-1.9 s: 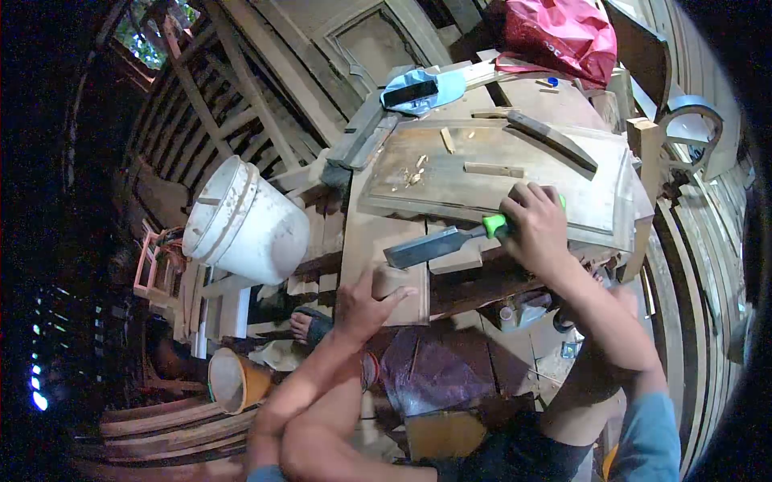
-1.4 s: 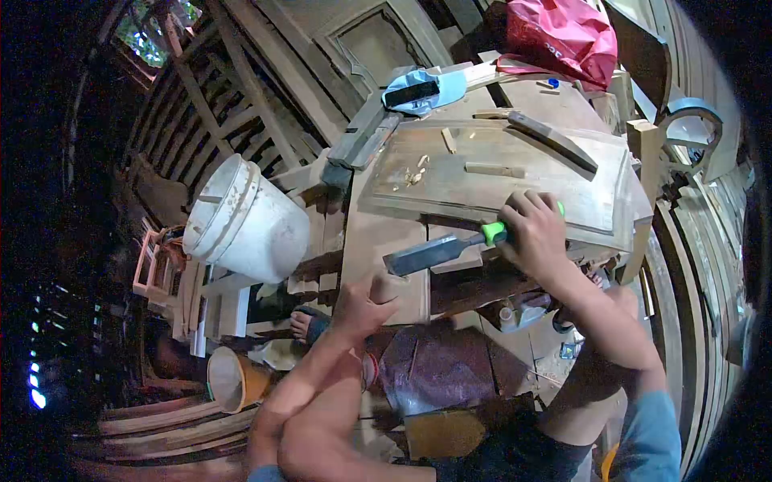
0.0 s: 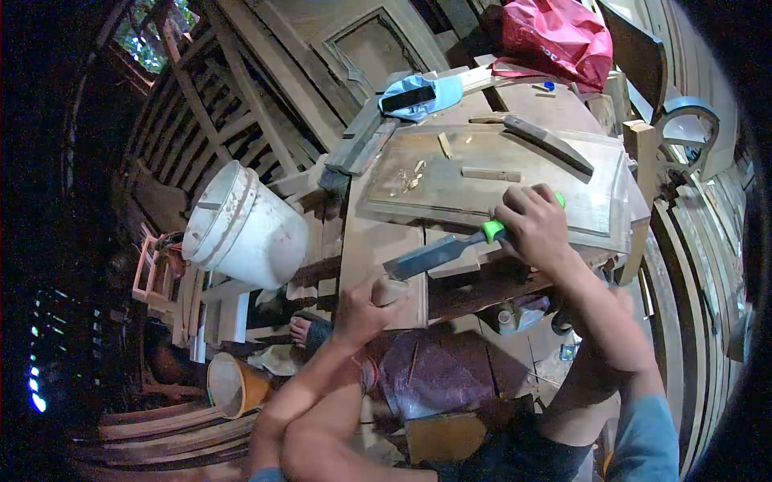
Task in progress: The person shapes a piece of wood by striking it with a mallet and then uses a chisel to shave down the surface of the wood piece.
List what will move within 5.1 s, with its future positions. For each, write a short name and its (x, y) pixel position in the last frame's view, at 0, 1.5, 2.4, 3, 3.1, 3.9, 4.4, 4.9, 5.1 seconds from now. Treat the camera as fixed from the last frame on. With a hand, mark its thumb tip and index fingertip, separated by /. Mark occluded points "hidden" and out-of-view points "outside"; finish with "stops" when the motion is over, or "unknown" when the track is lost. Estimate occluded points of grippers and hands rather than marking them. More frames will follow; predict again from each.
wide chisel with green handle: (475, 237) (481, 235) (481, 254) (481, 267) (481, 268) (475, 271) (484, 258) (487, 250) (486, 250)
curved tapered wood piece: (384, 293) (374, 301) (349, 291) (354, 297) (354, 296) (348, 302) (357, 298) (371, 296) (372, 296)
left hand: (405, 297)/(389, 273) (401, 314)/(388, 298) (374, 294)/(377, 269) (375, 304)/(382, 293) (376, 305)/(386, 292) (378, 307)/(383, 292) (383, 307)/(387, 280) (403, 307)/(391, 271) (401, 304)/(390, 270)
right hand: (503, 230)/(500, 214) (508, 230)/(512, 215) (510, 251)/(505, 229) (513, 266)/(509, 247) (513, 268)/(511, 251) (503, 272)/(505, 257) (514, 257)/(512, 239) (515, 250)/(518, 235) (515, 250)/(519, 237)

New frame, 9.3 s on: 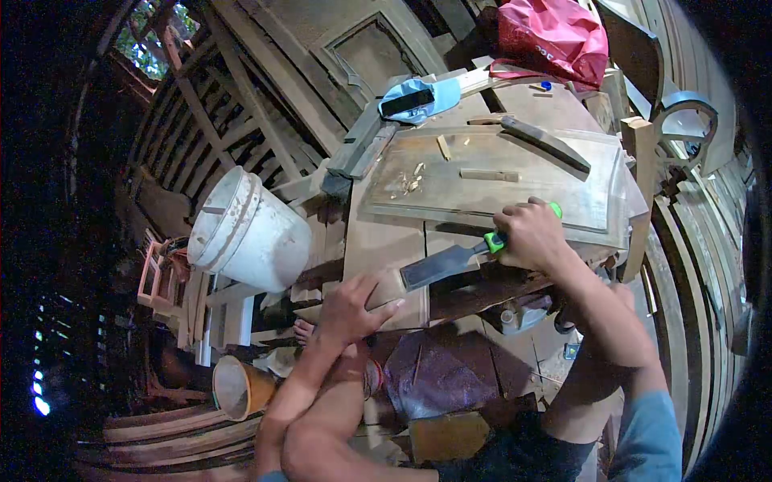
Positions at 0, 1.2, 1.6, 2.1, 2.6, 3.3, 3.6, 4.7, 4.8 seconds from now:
wide chisel with green handle: (479, 248) (481, 247) (481, 248) (481, 247) (480, 250) (474, 243) (471, 240) (483, 223) (482, 222)
curved tapered wood piece: (374, 294) (375, 295) (375, 294) (375, 295) (375, 295) (374, 289) (372, 285) (252, 330) (255, 312)
left hand: (398, 303)/(384, 269) (400, 305)/(387, 269) (399, 305)/(385, 269) (400, 307)/(387, 270) (400, 305)/(386, 270) (396, 299)/(380, 268) (392, 293)/(370, 261) (228, 283)/(230, 279) (231, 285)/(232, 280)
right hand: (506, 248)/(506, 229) (509, 247)/(507, 227) (502, 248)/(505, 223) (507, 244)/(508, 226) (505, 252)/(504, 229) (499, 247)/(504, 232) (495, 244)/(503, 231) (511, 231)/(505, 205) (509, 231)/(504, 205)

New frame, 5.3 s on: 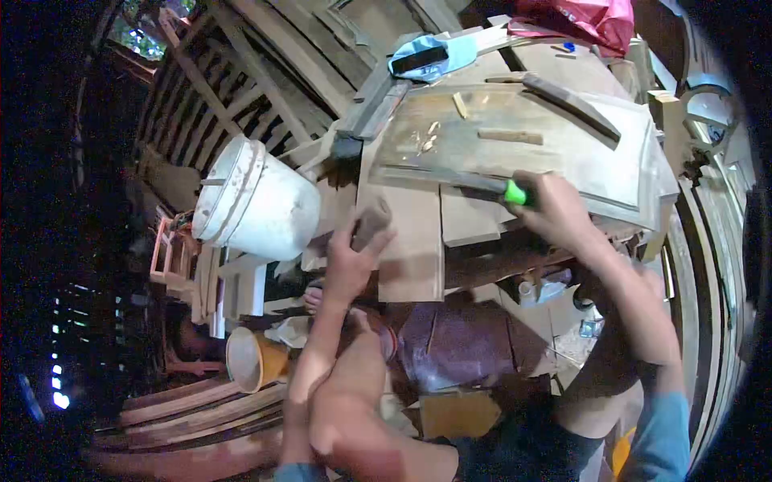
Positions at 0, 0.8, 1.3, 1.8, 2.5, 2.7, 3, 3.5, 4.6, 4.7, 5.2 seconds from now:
wide chisel with green handle: (501, 188) (495, 205) (486, 210) (483, 209) (481, 208) (487, 201) (491, 183) (483, 196) (524, 166) stops
curved tapered wood piece: (368, 228) (394, 261) (387, 271) (384, 266) (382, 265) (387, 258) (384, 246) (384, 241) (409, 246) stops
left hand: (381, 232)/(362, 205) (401, 281)/(386, 253) (390, 288)/(382, 256) (385, 280)/(387, 247) (383, 283)/(383, 248) (383, 282)/(377, 251) (367, 263)/(371, 260) (378, 270)/(373, 246) (401, 284)/(410, 258) (400, 281)/(409, 261) (418, 282)/(414, 267)
right hand: (513, 204)/(517, 184) (520, 216)/(510, 186) (507, 221)/(501, 190) (505, 217)/(494, 188) (500, 221)/(489, 187) (508, 216)/(497, 181) (519, 203)/(513, 173) (503, 218)/(500, 185) (553, 175)/(542, 154) (555, 178)/(542, 158) (581, 183)/(569, 151)

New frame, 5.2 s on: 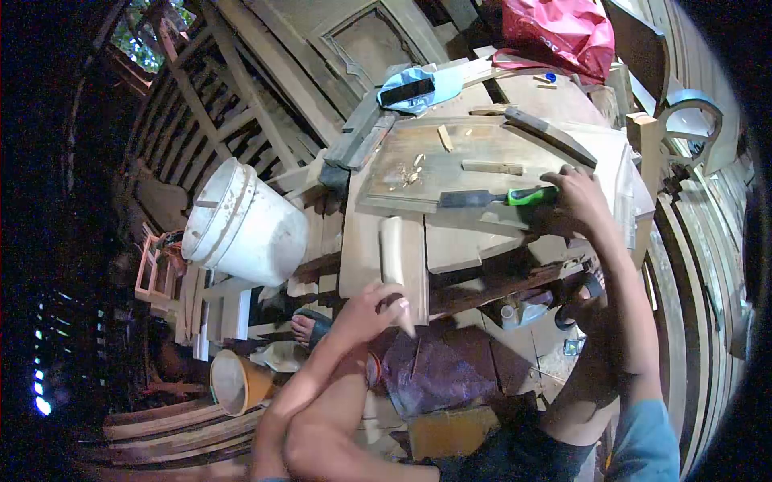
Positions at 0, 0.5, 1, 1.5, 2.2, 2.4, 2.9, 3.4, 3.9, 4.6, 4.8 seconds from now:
wide chisel with green handle: (503, 198) (503, 197) (506, 184) (585, 178) (603, 178) (607, 183) (595, 203) (460, 197) (429, 194) (427, 195) (422, 198)
small pale wooden stick: (444, 137) (444, 137) (444, 137) (444, 137) (446, 133) (449, 162) (454, 246) (437, 254) hidden hidden hidden
left hand: (404, 306)/(401, 293) (386, 296)/(376, 273) (377, 296)/(365, 270) (406, 244)/(403, 227) (448, 142)/(437, 142) (425, 209)/(417, 204) (436, 268)/(442, 255) (424, 267)/(441, 248) (446, 191)/(432, 160) (445, 176)/(444, 196) (439, 179)/(436, 198)
right hand: (558, 209)/(547, 180) (558, 197)/(555, 173) (546, 170)/(549, 154) (633, 135)/(632, 139) (634, 145)/(630, 146) (638, 141)/(631, 147) (611, 148)/(605, 163) (435, 150)/(438, 164) (401, 166)/(421, 159) (532, 142)/(541, 107) (537, 146)/(554, 117)

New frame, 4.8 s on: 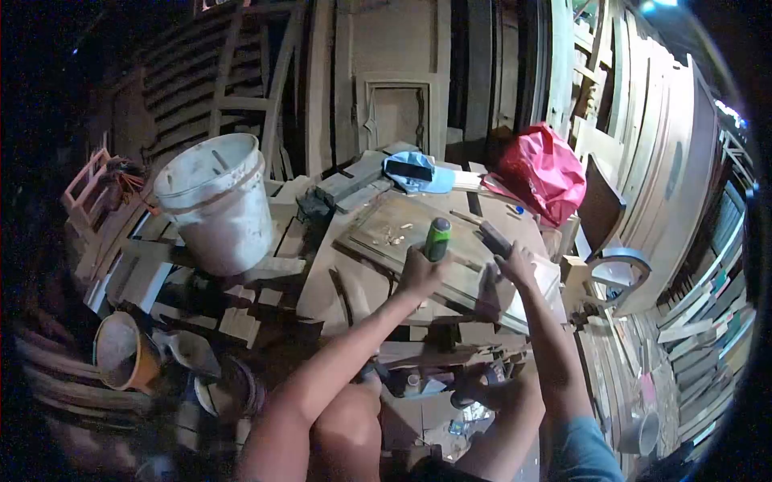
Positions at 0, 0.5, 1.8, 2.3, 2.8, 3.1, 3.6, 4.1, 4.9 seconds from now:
wide chisel with green handle: (431, 259) (444, 266) (474, 290) (486, 300) (497, 303) (493, 308) stops
small pale wooden stick: hidden hidden hidden (412, 304) (418, 305) (419, 306) (430, 298) (456, 302) (458, 301)
left hand: (451, 251)/(439, 263) (467, 264)/(465, 263) (416, 308)/(423, 287) (415, 305)/(409, 300) (416, 304)/(412, 300) (422, 307)/(420, 297) (446, 296)/(447, 295) (472, 308)/(470, 303) (469, 309)/(473, 302)
right hand: (496, 256)/(516, 241) (464, 101)/(452, 71) (501, 270)/(506, 261) (524, 289)/(521, 288) (531, 284)/(530, 284) (539, 286)/(537, 292) (544, 293)/(540, 298) (543, 291)/(536, 298) (541, 292)/(534, 300)

